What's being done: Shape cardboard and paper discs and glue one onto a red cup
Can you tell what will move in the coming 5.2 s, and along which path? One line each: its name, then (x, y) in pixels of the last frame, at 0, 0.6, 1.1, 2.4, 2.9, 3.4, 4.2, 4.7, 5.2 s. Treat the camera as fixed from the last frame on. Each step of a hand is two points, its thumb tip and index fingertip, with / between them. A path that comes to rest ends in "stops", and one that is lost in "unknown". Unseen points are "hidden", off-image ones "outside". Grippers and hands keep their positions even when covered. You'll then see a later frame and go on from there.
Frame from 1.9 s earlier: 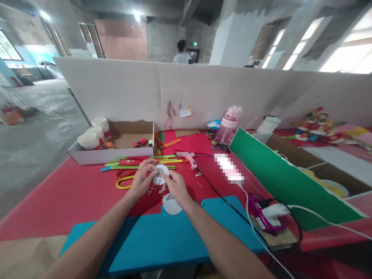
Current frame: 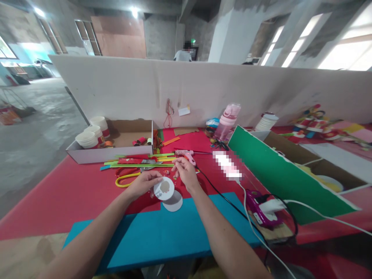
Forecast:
white printed paper disc with torn brown patch: (164, 188) (172, 196) stops
left hand: (165, 179)/(164, 183) (134, 145)/(134, 147) unknown
right hand: (175, 162)/(173, 162) (168, 166)/(165, 171) (164, 171)/(161, 172) (163, 171)/(161, 173) (163, 171)/(160, 173) (166, 168)/(163, 170) stops

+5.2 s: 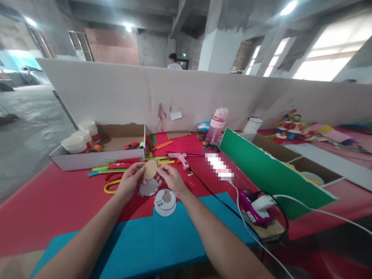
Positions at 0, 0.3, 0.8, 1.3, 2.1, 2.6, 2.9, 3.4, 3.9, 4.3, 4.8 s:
brown cardboard disc: (150, 170) (149, 171) (160, 157) (152, 168) (152, 169) (144, 165) (148, 166) (152, 170) (145, 174) (142, 175) (146, 174)
left hand: (147, 167)/(147, 163) (146, 166)/(147, 164) (142, 163)/(145, 166) (149, 169)/(147, 171) (150, 169)/(147, 173) (144, 166)/(142, 170) (145, 168)/(143, 171) (150, 171)/(147, 173) (151, 173)/(150, 179) (147, 174)/(149, 175) (152, 174)/(151, 180)
right hand: (157, 168)/(157, 173) (156, 171)/(158, 176) (165, 162)/(167, 168) (156, 169)/(155, 178) (156, 170)/(159, 180) (167, 162)/(165, 168) (163, 164)/(164, 172) (157, 168)/(161, 176) (153, 172)/(155, 184) (160, 167)/(157, 177) (154, 172)/(158, 183)

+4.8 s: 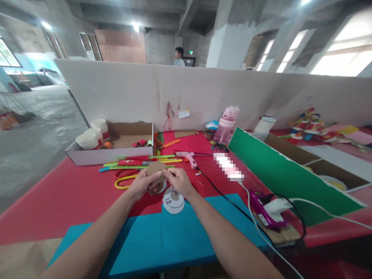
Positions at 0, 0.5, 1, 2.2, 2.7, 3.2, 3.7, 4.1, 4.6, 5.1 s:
left hand: (161, 171)/(160, 177) (159, 174)/(159, 183) (161, 175)/(158, 177) (160, 175)/(163, 179) (159, 175)/(159, 176) (161, 171)/(160, 180) (158, 177)/(158, 186) (159, 175)/(160, 181) (160, 173)/(161, 177) (160, 175)/(159, 183)
right hand: (163, 170)/(167, 181) (163, 176)/(167, 186) (164, 169)/(168, 177) (172, 168)/(176, 179) (168, 164)/(170, 177) (162, 170)/(165, 182) (160, 181)/(163, 192) (168, 173)/(172, 185) (167, 165)/(166, 173) (163, 172)/(167, 183)

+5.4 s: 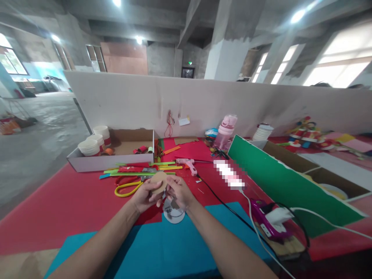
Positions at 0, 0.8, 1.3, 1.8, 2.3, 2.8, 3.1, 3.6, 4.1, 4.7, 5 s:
brown cardboard disc: (158, 183) (155, 175) (159, 179) (160, 180) (153, 175) (157, 179) (155, 176) (161, 177) (158, 180) stops
left hand: (163, 182)/(164, 189) (161, 174)/(159, 181) (164, 178)/(161, 186) (164, 179)/(163, 186) (159, 173)/(158, 178) (161, 177)/(161, 186) (158, 174)/(158, 182) (162, 179)/(162, 178) (160, 175)/(161, 175) (161, 178)/(165, 183) (161, 178)/(161, 178)
right hand: (167, 176)/(168, 187) (173, 169)/(172, 174) (166, 175)/(171, 185) (170, 175)/(173, 184) (168, 172)/(167, 182) (163, 181)/(166, 190) (169, 174)/(168, 182) (167, 175)/(166, 177) (163, 179)/(168, 187) (170, 175)/(168, 184) (172, 169)/(172, 179)

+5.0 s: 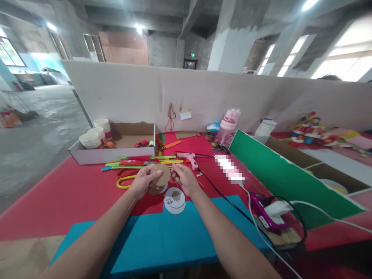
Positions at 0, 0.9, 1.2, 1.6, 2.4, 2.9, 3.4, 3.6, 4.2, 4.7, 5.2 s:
right hand: (173, 162)/(172, 172) (166, 174)/(169, 184) (168, 174)/(170, 184) (174, 164)/(177, 174) (163, 173)/(168, 180) (163, 178)/(167, 187) (168, 167)/(169, 178) (166, 172)/(170, 181) (169, 168)/(173, 177) (169, 170)/(174, 179) (178, 164)/(183, 173)

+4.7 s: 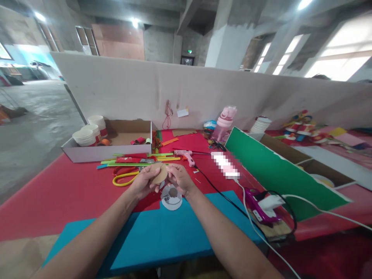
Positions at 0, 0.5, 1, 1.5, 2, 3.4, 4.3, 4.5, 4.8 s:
brown cardboard disc: (159, 174) (159, 174) (156, 171) (159, 172) (159, 173) (169, 175) (171, 177) (170, 180) (170, 186)
left hand: (162, 168)/(164, 171) (161, 168)/(163, 172) (160, 166)/(160, 168) (161, 167)/(160, 171) (161, 169)/(162, 172) (164, 172)/(159, 178) (158, 163)/(154, 175) (163, 171)/(162, 177) (165, 180)/(159, 185)
right hand: (167, 166)/(171, 175) (176, 160)/(181, 170) (172, 159)/(172, 168) (167, 164)/(168, 171) (166, 167)/(170, 174) (168, 161)/(168, 171) (170, 161)/(177, 172) (167, 163)/(172, 174) (161, 171)/(166, 181)

